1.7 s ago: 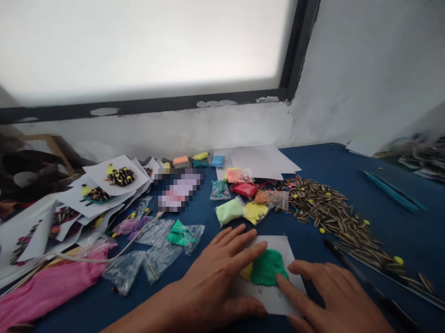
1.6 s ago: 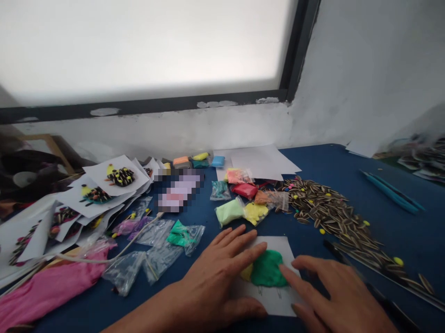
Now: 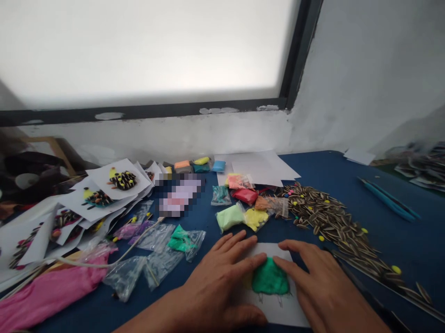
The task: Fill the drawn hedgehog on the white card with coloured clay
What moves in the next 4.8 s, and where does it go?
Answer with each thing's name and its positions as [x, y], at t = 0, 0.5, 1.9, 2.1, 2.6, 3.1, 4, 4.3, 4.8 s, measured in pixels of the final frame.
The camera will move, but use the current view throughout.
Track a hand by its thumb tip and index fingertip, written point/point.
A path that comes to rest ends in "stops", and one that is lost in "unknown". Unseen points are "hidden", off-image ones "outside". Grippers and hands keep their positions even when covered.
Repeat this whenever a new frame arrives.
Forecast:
left hand: [271, 332]/[268, 256] [271, 326]/[264, 247] [269, 330]/[268, 256] stops
right hand: [303, 278]/[273, 262] [300, 271]/[273, 253] [303, 281]/[272, 264] [305, 284]/[274, 268] [313, 292]/[279, 271] [313, 289]/[280, 270] [311, 310]/[280, 283] [312, 319]/[280, 285] [323, 304]/[289, 278]

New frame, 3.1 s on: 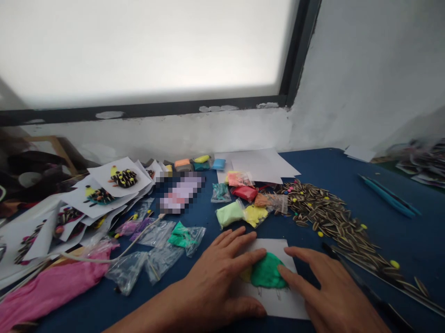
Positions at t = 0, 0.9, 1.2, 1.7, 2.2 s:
right hand: [311, 283]/[279, 265] [308, 303]/[279, 277] [310, 312]/[278, 280] [321, 297]/[288, 272] [322, 297]/[288, 275]

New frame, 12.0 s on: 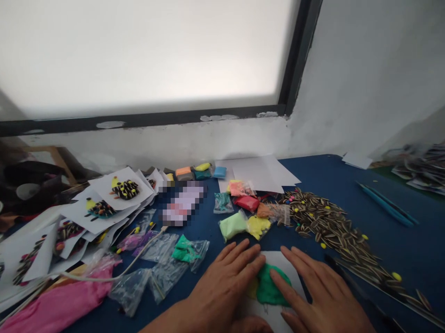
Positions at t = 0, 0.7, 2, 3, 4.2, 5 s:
left hand: outside/[268, 259] outside/[275, 268] outside/[281, 284] outside/[280, 284] outside/[274, 270] outside/[266, 252]
right hand: [282, 300]/[271, 270] [282, 307]/[275, 274] [295, 279]/[276, 264] [293, 282]/[266, 264] [318, 311]/[286, 282] [300, 301]/[267, 278]

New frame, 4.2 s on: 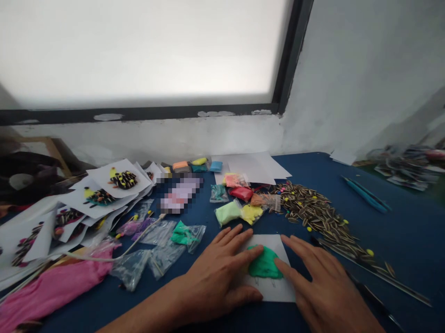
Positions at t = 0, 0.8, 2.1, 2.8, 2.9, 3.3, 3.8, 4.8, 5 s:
left hand: [263, 303]/[265, 249] [262, 303]/[258, 234] [251, 300]/[257, 248] [233, 286]/[258, 249] [234, 286]/[259, 250] [237, 279]/[258, 248] [251, 289]/[260, 243] [252, 291]/[263, 247] [251, 290]/[261, 246]
right hand: [302, 279]/[275, 257] [286, 271]/[259, 255] [274, 266]/[252, 252] [280, 273]/[254, 261] [279, 274]/[253, 259] [284, 274]/[257, 259] [282, 265]/[262, 248] [280, 271]/[260, 252] [284, 271]/[265, 254]

